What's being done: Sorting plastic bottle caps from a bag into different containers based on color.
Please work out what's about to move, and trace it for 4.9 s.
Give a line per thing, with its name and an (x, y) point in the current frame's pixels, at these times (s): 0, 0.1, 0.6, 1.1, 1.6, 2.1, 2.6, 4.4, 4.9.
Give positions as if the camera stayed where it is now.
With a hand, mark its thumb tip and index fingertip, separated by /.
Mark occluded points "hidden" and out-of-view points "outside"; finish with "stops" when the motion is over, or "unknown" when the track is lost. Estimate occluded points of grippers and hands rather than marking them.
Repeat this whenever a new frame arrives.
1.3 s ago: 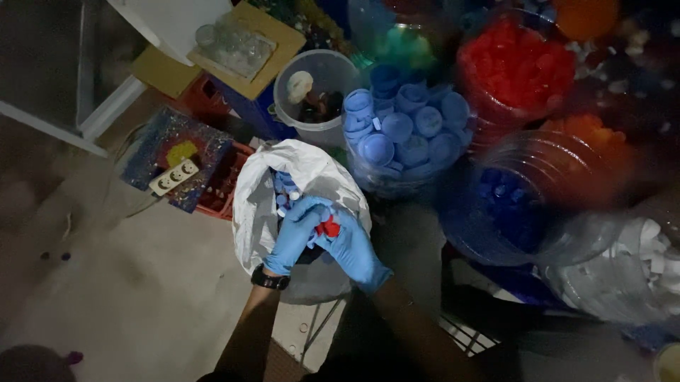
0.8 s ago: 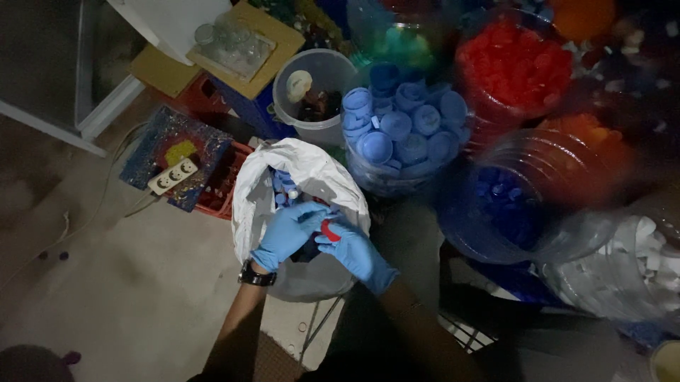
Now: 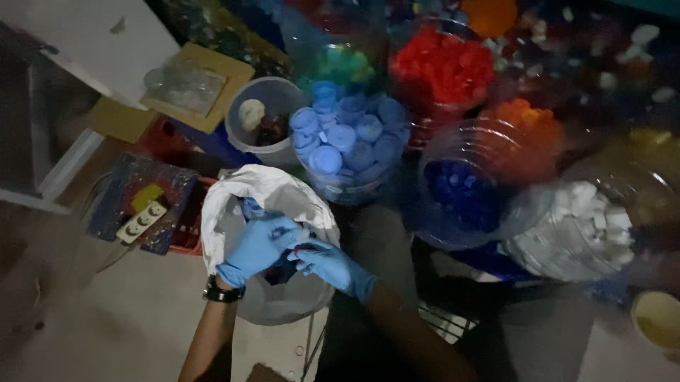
red bottle caps: (301, 250) (306, 251) (360, 243) (438, 232) hidden hidden hidden hidden hidden
single red bottle cap: hidden hidden hidden (431, 178) (310, 226) (315, 212) (283, 227) (553, 236) (553, 236)
handful of light blue bottle caps: hidden hidden hidden (434, 182) (300, 230) (305, 222) (278, 243) hidden hidden
few light blue bottle caps: hidden hidden hidden hidden hidden hidden hidden (613, 225) (632, 239)
white bottle cap: (309, 235) (351, 228) (634, 186) hidden hidden hidden hidden hidden hidden
left hand: (302, 238)/(307, 230) (323, 214)/(326, 215) (629, 185)/(613, 192) (454, 149)/(479, 159) (298, 199)/(320, 200) (298, 189)/(316, 187) (287, 231)/(296, 213) unknown
right hand: (298, 252)/(295, 244) (306, 249)/(303, 243) (356, 249)/(342, 243) (448, 220)/(424, 210) (430, 105)/(423, 95) (362, 181)/(352, 167) (295, 225)/(274, 214) (631, 217)/(617, 220) (659, 230)/(651, 216)

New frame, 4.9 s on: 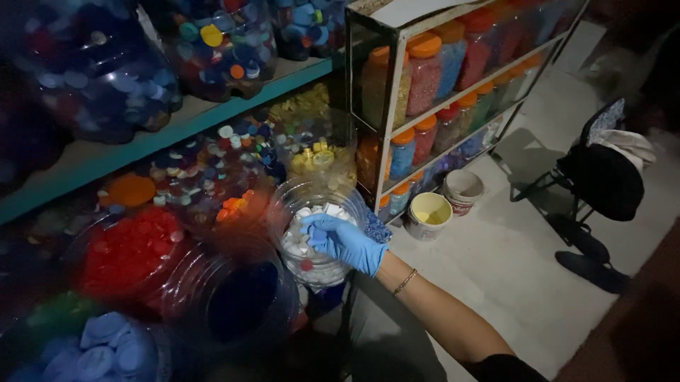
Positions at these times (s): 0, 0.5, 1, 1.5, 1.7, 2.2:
few light blue bottle caps: (317, 237) (269, 231) hidden hidden hidden hidden
right hand: (317, 223)/(308, 220) (271, 219)/(252, 219) (125, 334)/(112, 343) outside outside outside

